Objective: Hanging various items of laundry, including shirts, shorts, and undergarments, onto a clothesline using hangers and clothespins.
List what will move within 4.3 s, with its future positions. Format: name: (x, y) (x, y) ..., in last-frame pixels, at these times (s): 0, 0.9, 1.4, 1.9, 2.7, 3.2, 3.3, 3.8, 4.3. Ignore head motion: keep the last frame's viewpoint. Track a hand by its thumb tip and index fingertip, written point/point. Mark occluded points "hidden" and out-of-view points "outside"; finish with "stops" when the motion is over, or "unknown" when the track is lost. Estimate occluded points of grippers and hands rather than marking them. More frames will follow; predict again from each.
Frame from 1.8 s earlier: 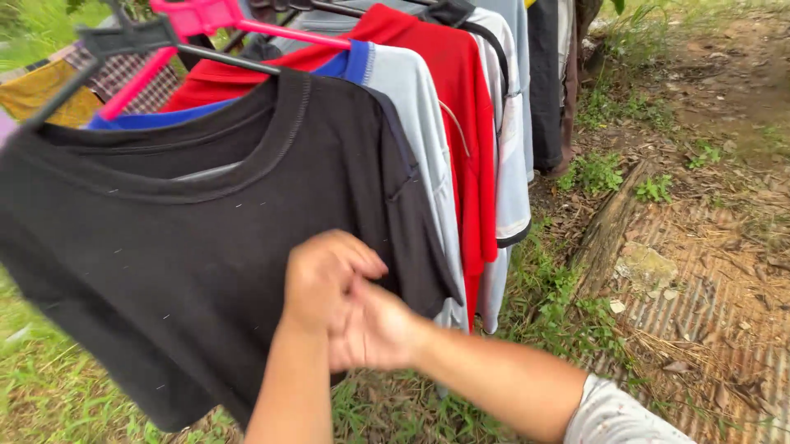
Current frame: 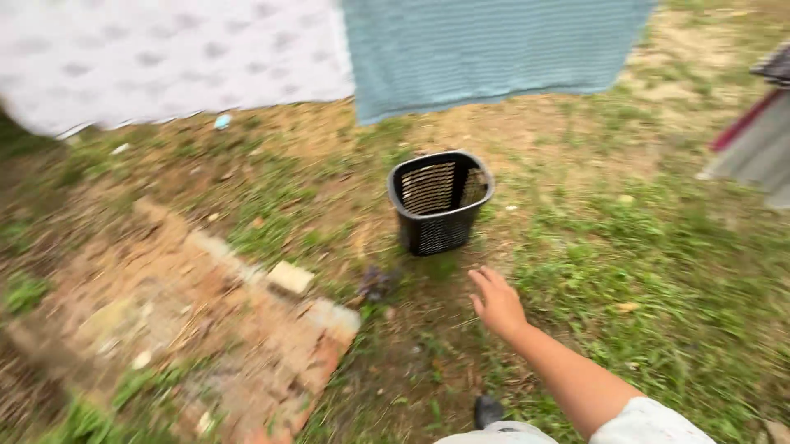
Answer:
grey striped shirt on green hanger: (775, 64) (775, 64) (775, 64) (775, 64) (775, 64) (775, 64) (775, 64) outside (763, 108)
left hand: (310, 400)/(284, 383) (603, 103)/(598, 65) (696, 93)/(696, 55) (771, 73)/(765, 41) outside outside outside outside outside
right hand: (471, 299)/(472, 274) (696, 140)/(742, 112) outside outside outside outside outside outside outside

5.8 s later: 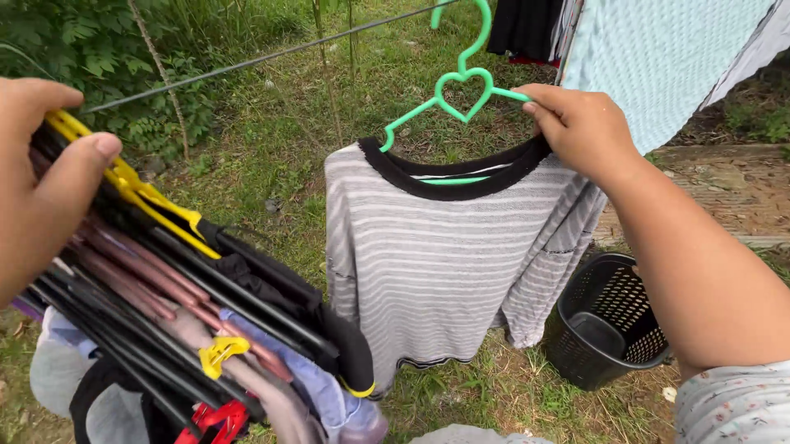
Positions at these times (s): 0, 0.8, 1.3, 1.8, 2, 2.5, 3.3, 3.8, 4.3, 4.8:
grey striped shirt on green hanger: (451, 253) (564, 229) (580, 361) stops
black yellow-trimmed T-shirt on yellow hanger: (290, 302) (372, 250) (401, 277) (468, 250) (457, 244) (542, 188) stops
black shorts on yellow hanger: (253, 296) (287, 367) (287, 367) (195, 390) (199, 406) (351, 281) (462, 242) (420, 243) stops
black briefs on black hanger: hidden hidden hidden hidden outside (325, 352) (322, 344) (320, 349) (335, 367) (284, 413)
purple tie-dye shirt on pink hanger: (309, 388) outside outside outside outside outside outside outside outside outside
beige ribbed garment on pink hanger: (259, 388) hidden hidden hidden hidden hidden outside outside outside outside
bunch of black hangers with undergarments: (123, 364) (43, 418) outside outside outside outside outside outside outside outside
left hand: (108, 143)/(59, 103) (318, 95)/(313, 5) (155, 159)/(98, 75) outside (100, 228)/(39, 196) (308, 155)/(245, 111) outside outside unknown
right hand: (527, 109)/(518, 92) (577, 96)/(581, 66) (481, 157)/(471, 134) (525, 142)/(520, 123) (518, 145)/(514, 124) (367, 230)/(352, 202) (486, 159)/(488, 140) (347, 266)/(336, 240) (272, 305)/(261, 272) (130, 332)/(114, 315)

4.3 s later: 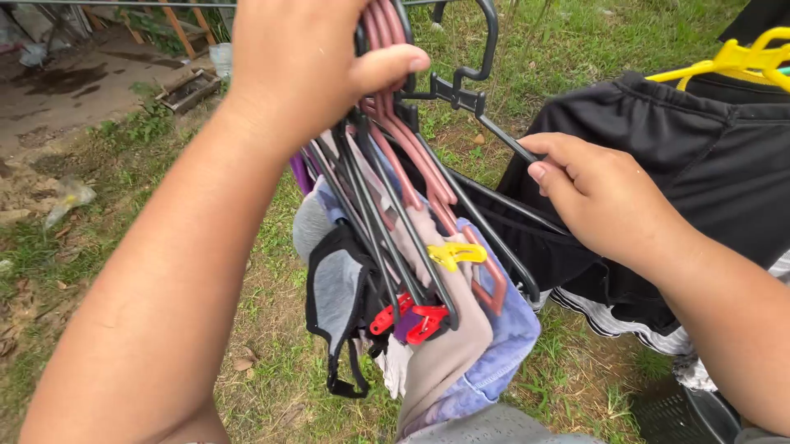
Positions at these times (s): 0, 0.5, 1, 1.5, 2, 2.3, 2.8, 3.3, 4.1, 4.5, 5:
black briefs on black hanger: (543, 253) (515, 260) (527, 366) outside outside (303, 236) (293, 242) (306, 255) stops
light grey garment on black hanger: hidden hidden hidden hidden hidden hidden hidden hidden (544, 276) (570, 275) (594, 301)
bunch of black hangers with undergarments: (350, 265) (333, 264) (313, 292) (330, 305) (367, 244) stops
right hand: (532, 173)/(528, 145) (445, 145)/(423, 133) (594, 220)/(559, 180) unknown

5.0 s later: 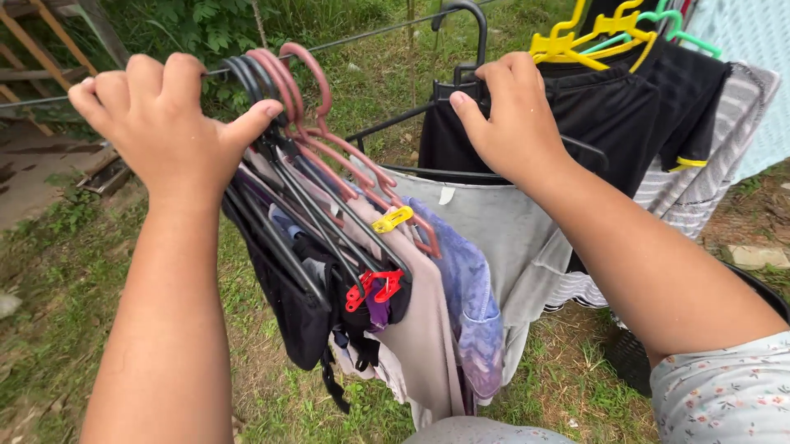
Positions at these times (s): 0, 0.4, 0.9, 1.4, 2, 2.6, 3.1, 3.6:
black briefs on black hanger: (284, 296) (284, 296) (284, 296) (284, 296) (315, 324) (318, 312) (311, 309) (317, 305)
light grey garment on black hanger: (506, 253) (484, 261) (489, 264) (489, 306) stops
purple tie-dye shirt on pink hanger: (469, 296) (469, 296) (469, 296) (453, 300) (517, 266) (519, 256) (512, 255) (512, 255)
pale pink garment on pink hanger: (377, 370) (377, 370) (377, 370) (377, 370) (377, 370) (377, 370) (377, 370) (534, 238)
bunch of black hangers with undergarments: (333, 265) (333, 265) (333, 265) (333, 265) (337, 256) (339, 250) (333, 245) (347, 244)
left hand: (254, 128)/(190, 102) (273, 126)/(200, 76) (274, 123)/(208, 88) (321, 84)/(288, 24) (340, 98)/(271, 57) (333, 96)/(266, 50) (333, 99)/(270, 50) (332, 98)/(272, 47)
right hand: (459, 104)/(477, 75) (466, 110)/(481, 83) (490, 88)/(510, 54) (368, 151)/(370, 163) (463, 120)/(464, 114) (490, 118)/(485, 109) (462, 111)/(464, 79) (495, 112)/(479, 92)

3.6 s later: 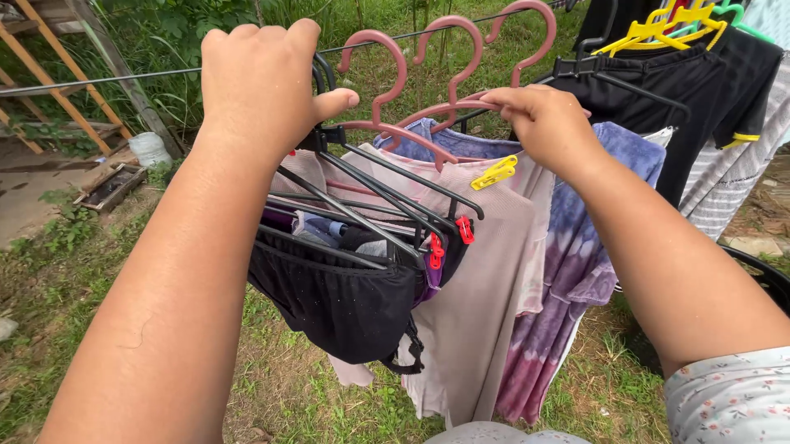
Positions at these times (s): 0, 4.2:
pale pink garment on pink hanger: (533, 241) (471, 406)
bunch of black hangers with undergarments: (370, 241) (426, 251)
right hand: (500, 118)/(485, 99) (459, 149)/(458, 138)

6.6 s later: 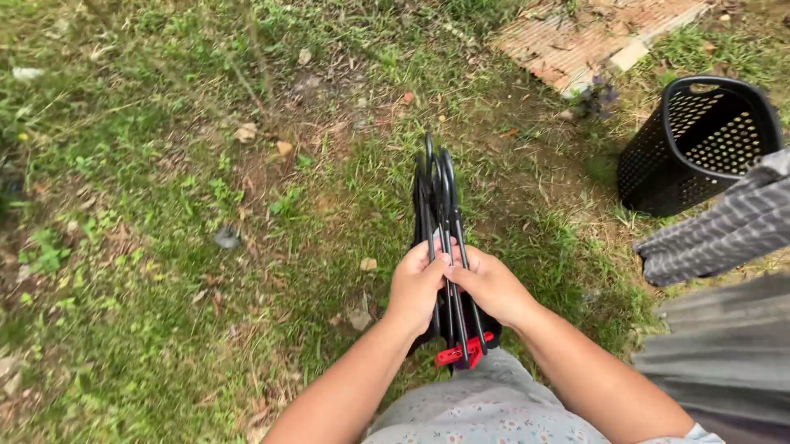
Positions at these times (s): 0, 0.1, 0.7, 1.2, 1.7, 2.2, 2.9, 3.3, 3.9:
bunch of black hangers with undergarments: (444, 259) (450, 236) (450, 104) outside outside outside outside outside outside
left hand: (447, 255)/(454, 244) (450, 225)/(458, 215) (439, 97)/(447, 94) outside outside outside outside outside outside
right hand: (447, 267)/(439, 264) (452, 237)/(443, 234) (444, 106)/(439, 107) outside outside outside outside outside outside

